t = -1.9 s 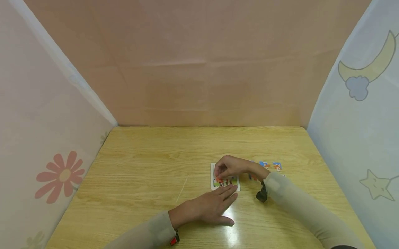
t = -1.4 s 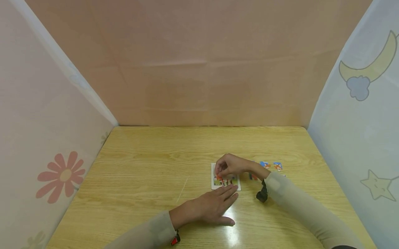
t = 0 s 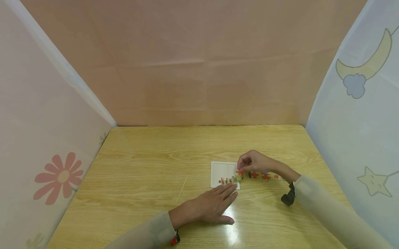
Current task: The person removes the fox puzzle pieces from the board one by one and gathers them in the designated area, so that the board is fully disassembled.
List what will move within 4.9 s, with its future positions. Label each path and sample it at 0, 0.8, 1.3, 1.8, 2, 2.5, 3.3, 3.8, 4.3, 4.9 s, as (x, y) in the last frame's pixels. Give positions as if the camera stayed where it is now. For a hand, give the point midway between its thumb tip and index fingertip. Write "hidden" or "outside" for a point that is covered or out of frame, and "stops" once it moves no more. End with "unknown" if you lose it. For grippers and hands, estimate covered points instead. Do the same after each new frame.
orange and green corner puzzle piece: (239, 176) (252, 184) (255, 187) stops
right hand: (243, 173) (257, 182) (258, 185) (259, 186) (258, 186) (257, 184) (238, 175) (231, 176) (227, 177) (226, 180)

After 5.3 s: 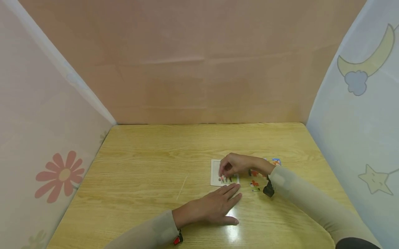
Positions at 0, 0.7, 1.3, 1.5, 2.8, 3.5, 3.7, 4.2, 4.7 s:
fox legs edge puzzle piece: (225, 180) (226, 180) (225, 178) (225, 178) (240, 174) (256, 180) (259, 182) (265, 185) (267, 186)
right hand: (226, 179) (227, 180) (227, 178) (227, 177) (243, 173) (259, 179) (263, 180) (269, 184) (271, 185)

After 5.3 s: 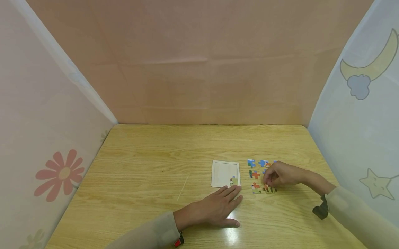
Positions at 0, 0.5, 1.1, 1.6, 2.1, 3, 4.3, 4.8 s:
right hand: (272, 187) (269, 185) (256, 178) (244, 175) (239, 177) (238, 179) (238, 179) (243, 175)

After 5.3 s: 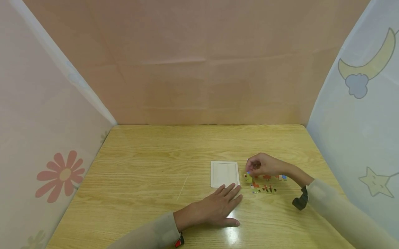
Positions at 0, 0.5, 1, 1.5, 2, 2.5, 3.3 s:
green and purple corner puzzle piece: (248, 178) (260, 181) (271, 184) (280, 187) (284, 187) stops
right hand: (253, 176) (265, 179) (276, 182) (285, 184) (290, 186) (291, 186) (290, 181)

